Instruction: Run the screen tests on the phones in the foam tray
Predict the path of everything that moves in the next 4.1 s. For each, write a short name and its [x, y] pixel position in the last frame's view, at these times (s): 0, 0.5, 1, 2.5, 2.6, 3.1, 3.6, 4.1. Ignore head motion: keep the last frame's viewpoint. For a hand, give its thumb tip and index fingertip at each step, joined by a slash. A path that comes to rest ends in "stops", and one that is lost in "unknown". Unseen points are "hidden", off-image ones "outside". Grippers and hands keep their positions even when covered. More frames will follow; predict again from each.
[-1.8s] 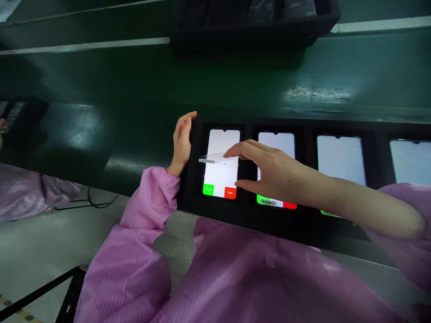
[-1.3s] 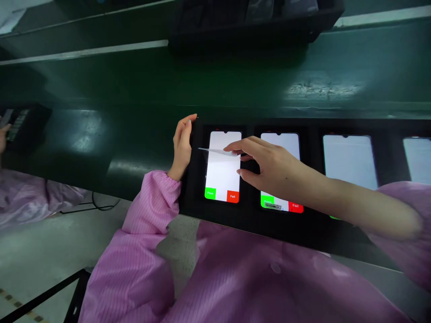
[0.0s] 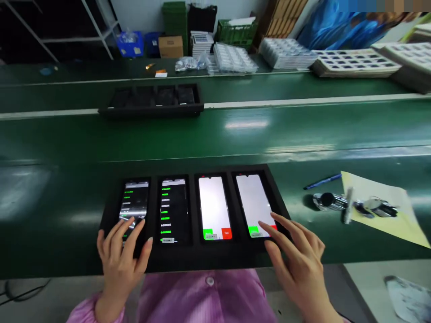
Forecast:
left hand: [146, 240]/[143, 224] [150, 242]/[145, 218] [145, 256]/[152, 230] [165, 244]/[161, 220] [168, 239]/[165, 216] [117, 262]/[120, 240] [162, 239]/[165, 220] [109, 234]/[94, 212]
right hand: [269, 241]/[258, 226] [252, 228]/[246, 210] [245, 237]/[242, 215] unknown

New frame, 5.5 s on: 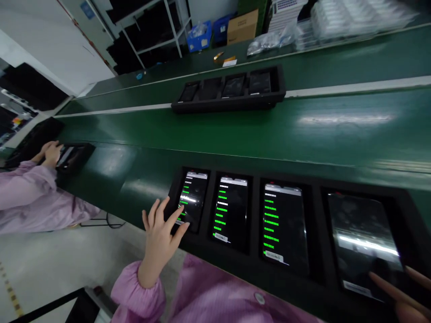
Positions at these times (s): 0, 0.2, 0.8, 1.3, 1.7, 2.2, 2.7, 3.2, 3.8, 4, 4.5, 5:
left hand: [180, 221]/[181, 208] [178, 228]/[175, 210] [180, 230]/[181, 215] [179, 231]/[179, 217] [181, 231]/[181, 217] [179, 230]/[182, 214] [191, 215]/[191, 200] [222, 241]/[220, 219] [227, 254]/[227, 226] [229, 257]/[227, 228] [226, 252]/[226, 230] [226, 252]/[226, 230]

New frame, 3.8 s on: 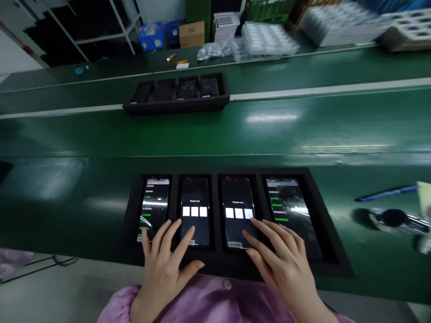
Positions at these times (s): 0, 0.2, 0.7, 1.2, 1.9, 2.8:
left hand: [197, 256]/[193, 228] [199, 258]/[194, 230] [195, 254]/[193, 232] [195, 254]/[193, 232] [199, 239]/[194, 216] [176, 257]/[169, 232]
right hand: [253, 243]/[245, 235] [252, 242]/[244, 233] [345, 246]/[316, 224] [346, 260]/[316, 241] [339, 262]/[311, 247] [284, 269]/[265, 246]

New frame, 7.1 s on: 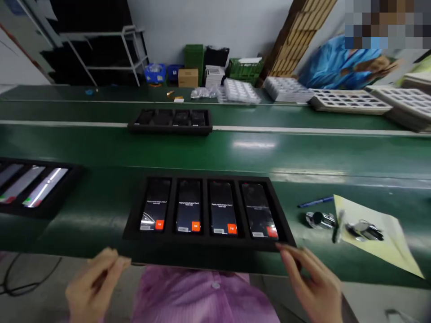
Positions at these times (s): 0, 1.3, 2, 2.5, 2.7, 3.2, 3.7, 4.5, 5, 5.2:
left hand: [119, 250]/[120, 249] [177, 238]/[180, 227] [142, 243]/[142, 223] [134, 224]/[136, 209] [151, 193]/[153, 186] [189, 196]/[189, 189] [152, 198]/[150, 187] [154, 199]/[153, 191] [184, 201]/[185, 192] [181, 201]/[183, 192]
right hand: [285, 250]/[277, 245] [229, 235]/[220, 229] [233, 225]/[225, 222] [259, 211]/[248, 202] [253, 194]/[251, 188] [220, 196]/[219, 189] [251, 199]/[248, 194] [216, 197]/[214, 193] [217, 196]/[215, 194] [224, 195]/[220, 189]

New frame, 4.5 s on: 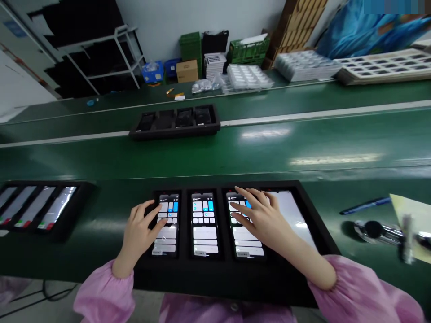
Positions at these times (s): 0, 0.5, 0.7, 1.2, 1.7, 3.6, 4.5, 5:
black foam tray with four phones: [224, 227] [224, 227] [224, 227] [224, 228] [258, 171] [340, 138] stops
clear protective screen film: hidden hidden hidden hidden [277, 227] [274, 263] [271, 205] [281, 209]
left hand: [162, 217]/[161, 206] [196, 216]/[197, 205] [193, 216]/[194, 205] [159, 217]/[156, 208] [203, 175]/[197, 179] [248, 236]/[263, 245] [228, 200]/[223, 199] [241, 244]/[241, 244]
right hand: [234, 210]/[231, 204] [234, 209]/[231, 205] [244, 210]/[238, 201] unknown

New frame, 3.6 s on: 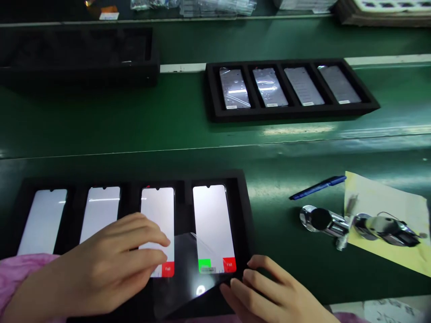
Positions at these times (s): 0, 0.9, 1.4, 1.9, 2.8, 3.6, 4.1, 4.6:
clear protective screen film: [189, 274] [212, 188] [218, 195] [212, 227] stops
clear protective screen film: [158, 220] [158, 220] [158, 220] [140, 293] [170, 188] [160, 223] stops
clear protective screen film: [100, 214] [100, 214] [100, 214] [100, 214] [100, 214] [80, 293] [101, 242] [101, 175]
left hand: [146, 254]/[164, 266] [143, 191]/[145, 186] [126, 273]/[131, 269] outside [94, 194]/[100, 192] outside [27, 228]/[35, 225] [26, 213]/[36, 201]

